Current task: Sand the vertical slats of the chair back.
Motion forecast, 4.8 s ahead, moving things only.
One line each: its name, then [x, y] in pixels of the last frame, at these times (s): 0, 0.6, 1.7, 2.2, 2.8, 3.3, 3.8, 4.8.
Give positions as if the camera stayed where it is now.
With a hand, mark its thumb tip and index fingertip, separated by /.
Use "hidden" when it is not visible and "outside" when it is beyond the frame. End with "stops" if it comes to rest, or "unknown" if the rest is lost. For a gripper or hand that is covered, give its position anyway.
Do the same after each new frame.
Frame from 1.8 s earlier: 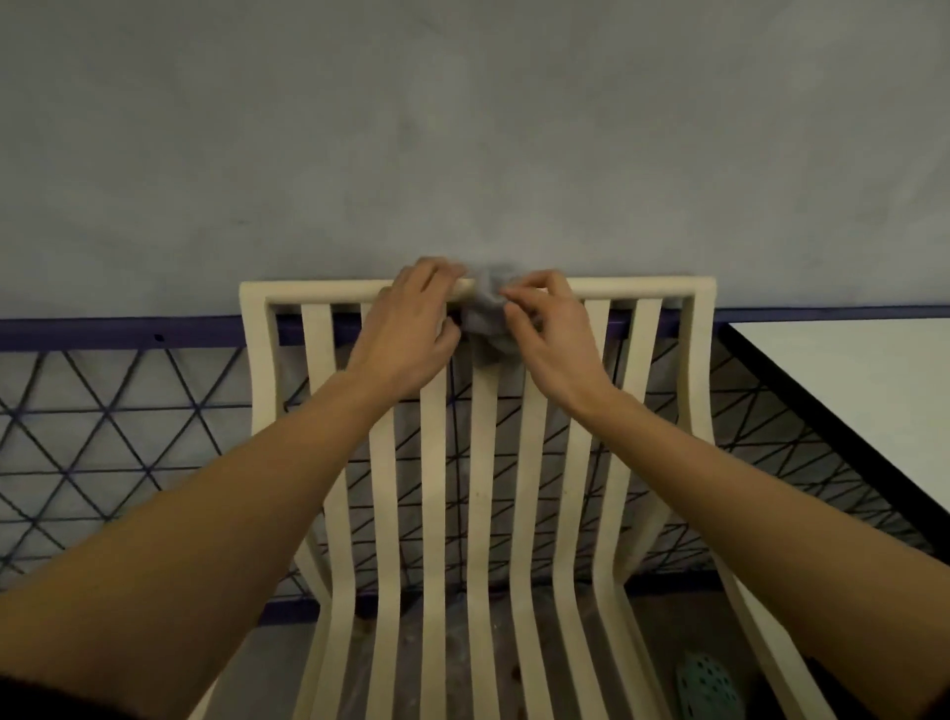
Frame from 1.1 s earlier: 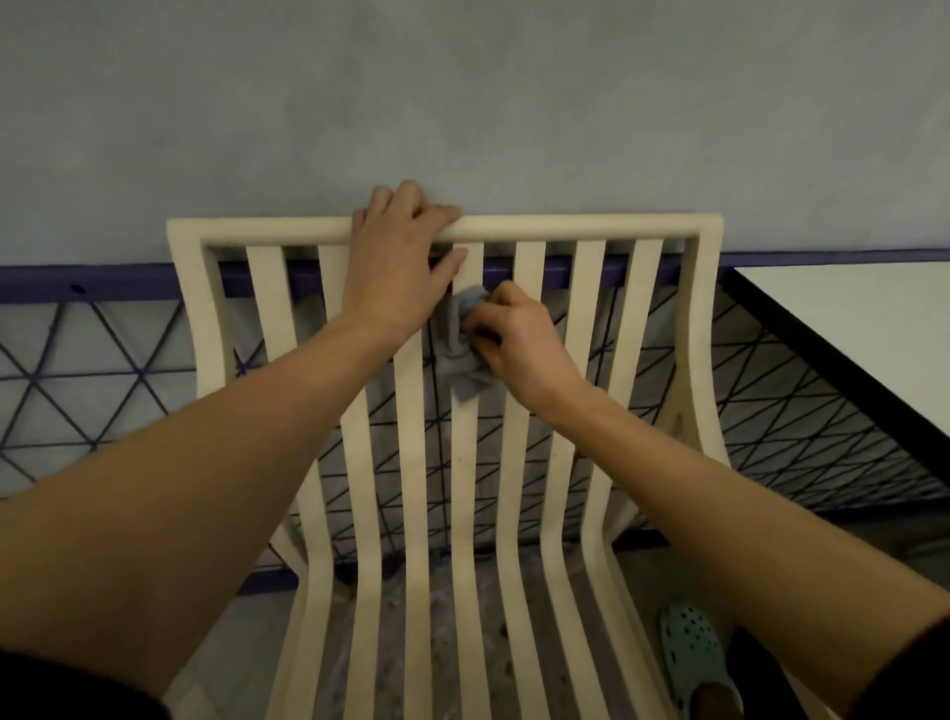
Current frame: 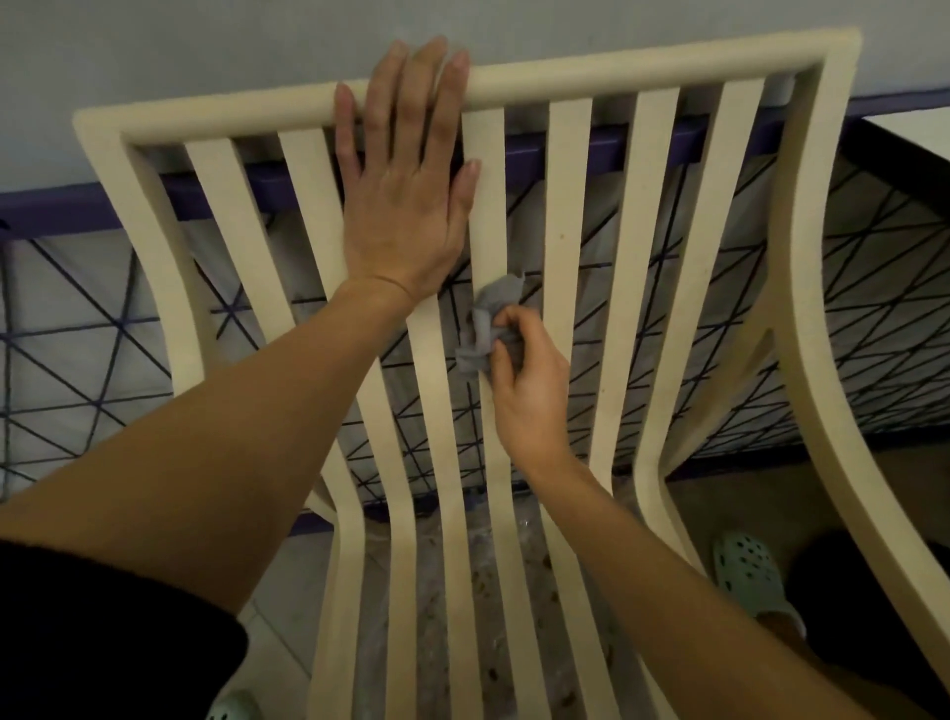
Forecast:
small grey sanding cloth: [490, 327] [491, 435] [487, 460] [487, 515] [485, 444] [473, 315] [481, 227] [480, 446]
left hand: [471, 150]/[443, 53] [470, 155]/[430, 65] [472, 159]/[431, 69] [472, 159]/[432, 69] [472, 161]/[442, 62] [468, 159]/[444, 58] [464, 152]/[444, 52] [461, 155]/[438, 60]
right hand: [500, 342]/[494, 322] [494, 458]/[483, 451] [484, 465]/[484, 471] [488, 512]/[478, 530] [511, 433]/[492, 433] [497, 312]/[477, 303] [489, 219]/[478, 212] [485, 438]/[483, 452]

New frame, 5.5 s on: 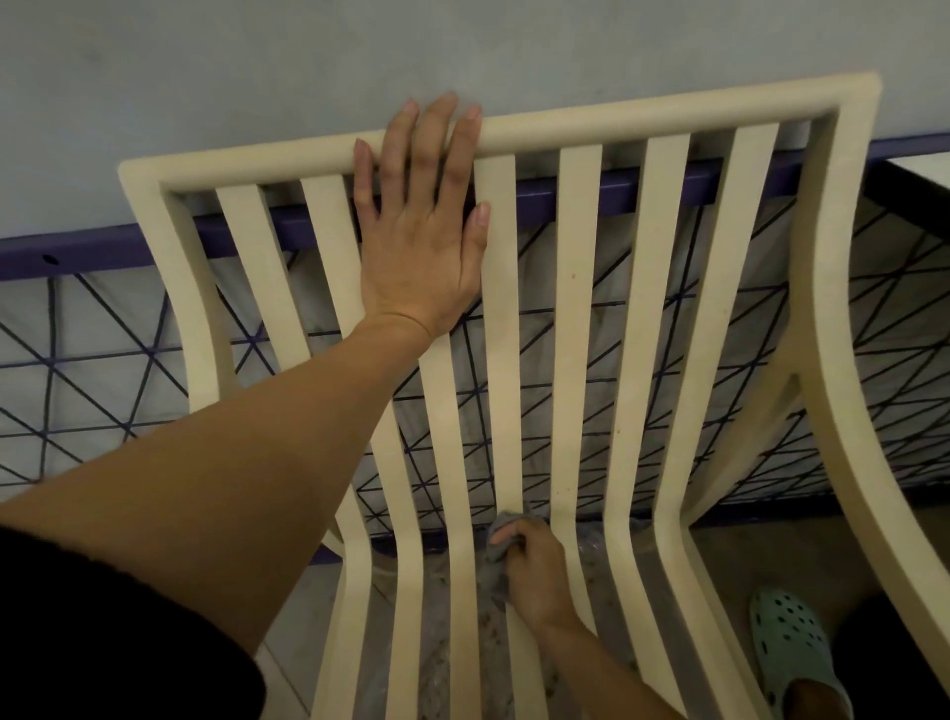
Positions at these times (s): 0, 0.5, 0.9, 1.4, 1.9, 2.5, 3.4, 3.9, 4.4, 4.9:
small grey sanding cloth: [500, 552] [493, 437] [499, 337] [500, 386] [584, 684] outside outside outside [654, 592] [564, 151]
left hand: [477, 195]/[457, 104] [476, 198]/[456, 106] [477, 186]/[465, 105] [477, 180]/[465, 110] [521, 579]/[530, 530] outside outside outside [629, 549]/[675, 517] [518, 133]/[542, 111]
right hand: [512, 544]/[504, 557] [506, 403]/[481, 406] [506, 250]/[484, 251] [518, 321]/[490, 331] [584, 597]/[556, 584] outside/[629, 711] outside outside [651, 509]/[635, 522] [582, 153]/[569, 148]

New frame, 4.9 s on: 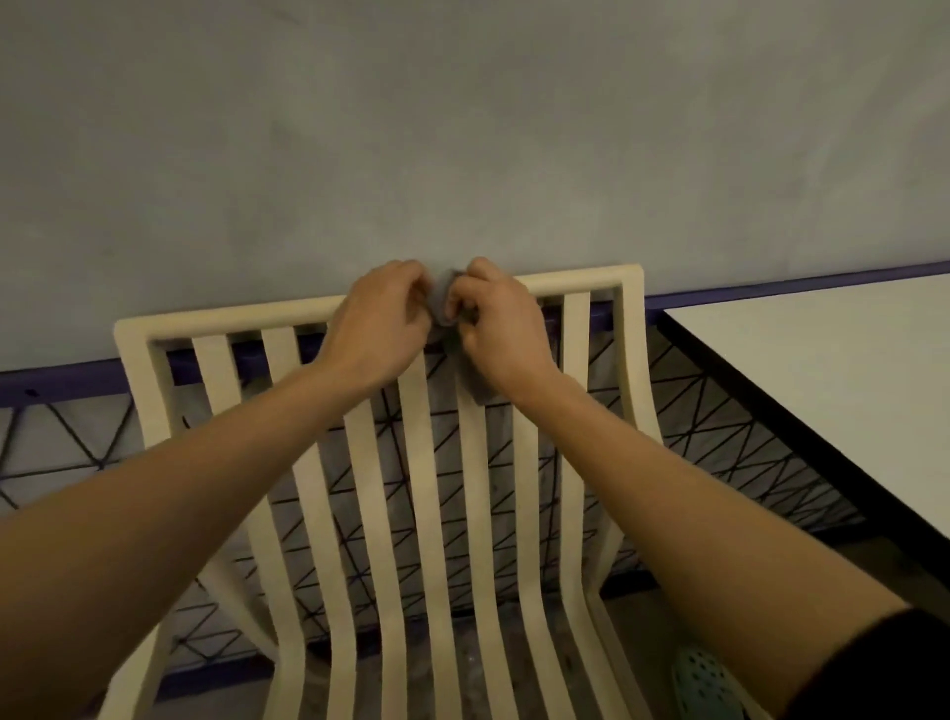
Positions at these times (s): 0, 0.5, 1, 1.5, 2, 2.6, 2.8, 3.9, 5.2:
small grey sanding cloth: [450, 315] [450, 370] [456, 423] [457, 386] [463, 483] [465, 566] [472, 624] [462, 443] [465, 504]
left hand: [418, 305]/[434, 291] [463, 271]/[455, 292] [485, 278]/[457, 291] [481, 270]/[458, 274] [487, 282]/[452, 277] [486, 282]/[451, 273] [480, 286]/[443, 271] [477, 274]/[450, 288] [471, 269]/[443, 281]
right hand: [462, 314]/[452, 313] [448, 366]/[451, 363] [465, 407]/[453, 396] [467, 361]/[459, 356] [469, 466]/[458, 459] [469, 564]/[460, 560] [472, 610]/[466, 612] [473, 422]/[470, 424] [482, 489]/[472, 493]

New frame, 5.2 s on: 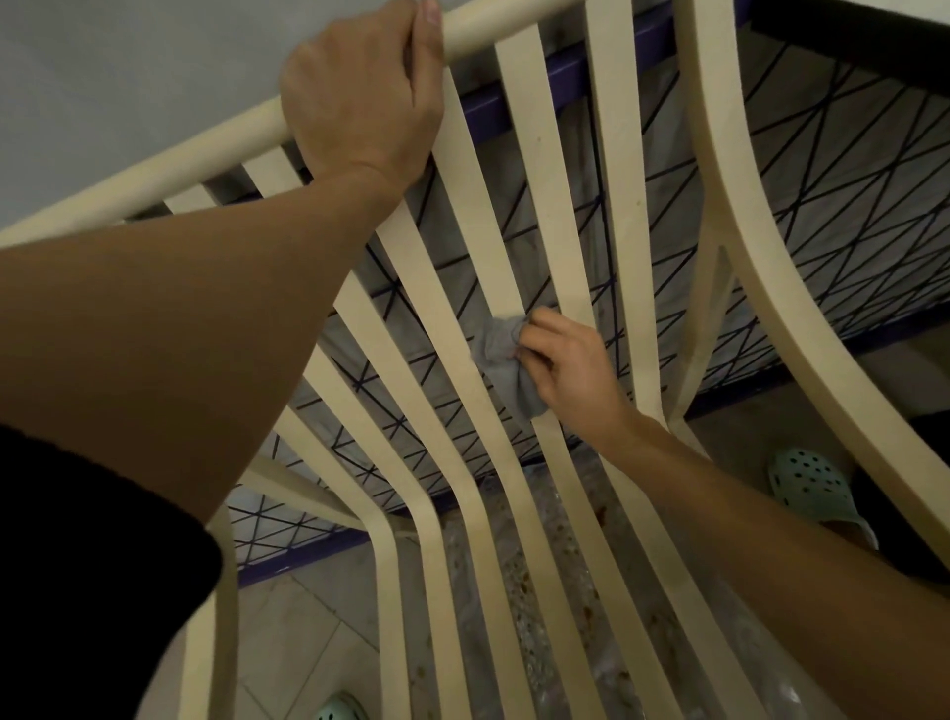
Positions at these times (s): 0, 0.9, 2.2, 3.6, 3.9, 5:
small grey sanding cloth: [509, 365] [548, 425] [536, 184] [517, 144] [532, 177] [590, 455]
left hand: outside/[390, 50] outside/[399, 57] outside outside outside outside
right hand: [525, 344]/[515, 350] [572, 402]/[556, 397] [553, 178]/[536, 151] [540, 89]/[523, 24] [557, 149]/[542, 92] [600, 429]/[591, 417]

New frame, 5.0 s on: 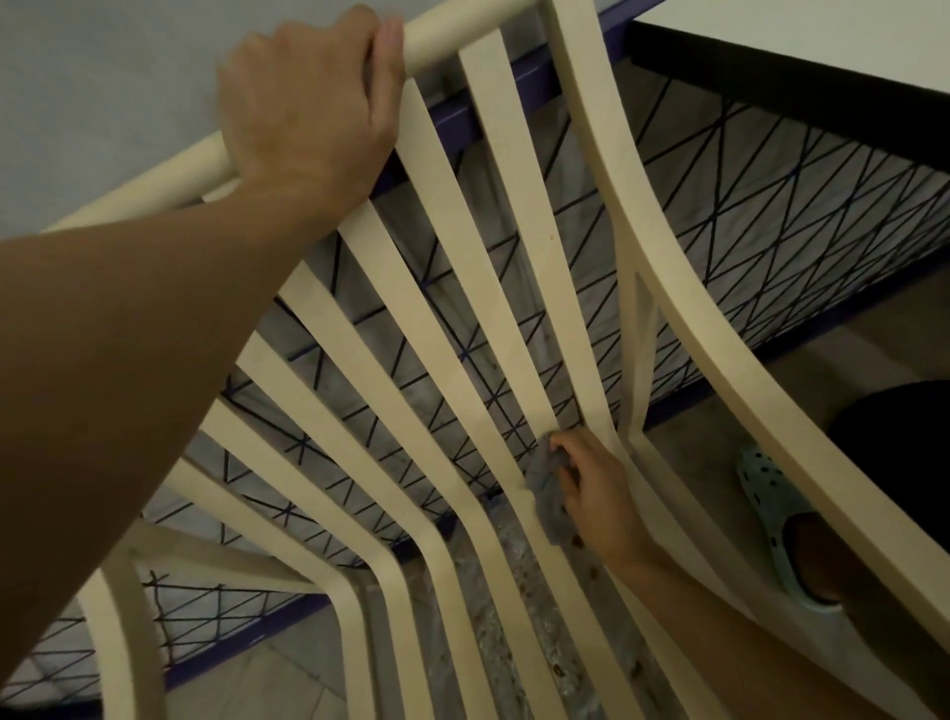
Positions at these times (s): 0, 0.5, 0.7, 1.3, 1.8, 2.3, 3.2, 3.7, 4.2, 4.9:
small grey sanding cloth: [548, 487] [517, 440] [483, 371] [409, 227] [489, 119] [481, 155] [553, 345] [587, 467] [576, 445] [535, 336]
left hand: [390, 20]/[346, 56] [385, 16]/[349, 49] [381, 16]/[345, 56] [374, 14]/[348, 40] [415, 36]/[354, 62] [425, 22]/[390, 32] [481, 15]/outside [489, 22]/outside [487, 16]/outside [482, 13]/[446, 0]
right hand: [555, 459]/[544, 448] [535, 416]/[521, 409] [498, 345]/[486, 326] [424, 171]/[397, 139] [517, 87]/[500, 49] [506, 109]/[474, 73] [576, 326]/[557, 305] [570, 450]/[584, 470] [617, 398]/[606, 422] [556, 301]/[545, 290]

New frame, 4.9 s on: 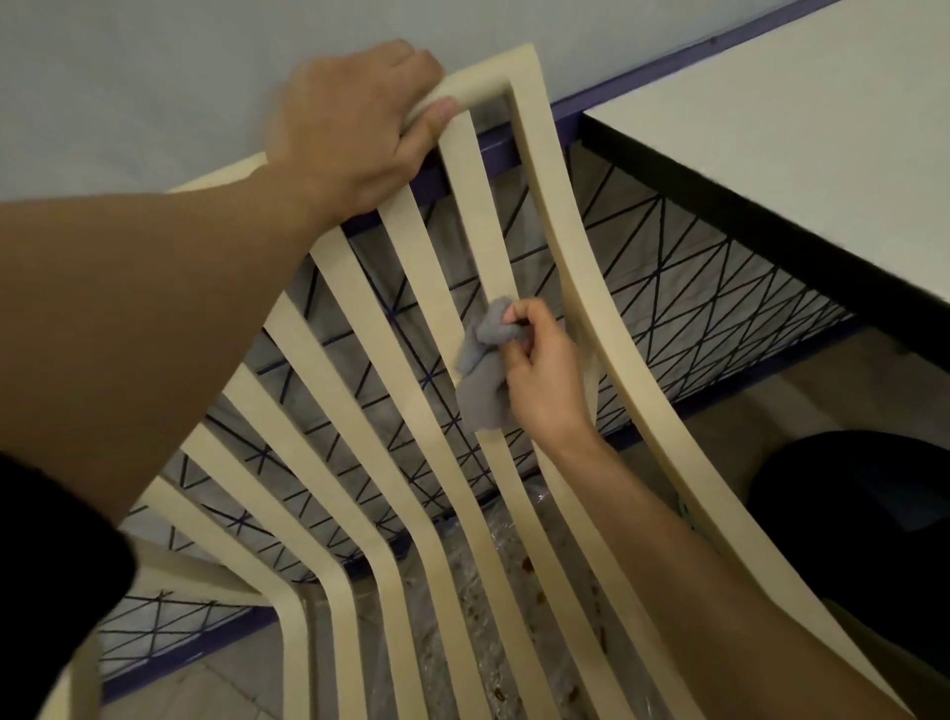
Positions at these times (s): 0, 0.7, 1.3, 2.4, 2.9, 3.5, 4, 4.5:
small grey sanding cloth: [488, 365] outside outside outside outside outside hidden outside
left hand: [452, 93]/[425, 73] outside outside outside outside outside unknown
right hand: [509, 336]/[499, 325] [523, 716]/[506, 696] outside outside outside outside unknown

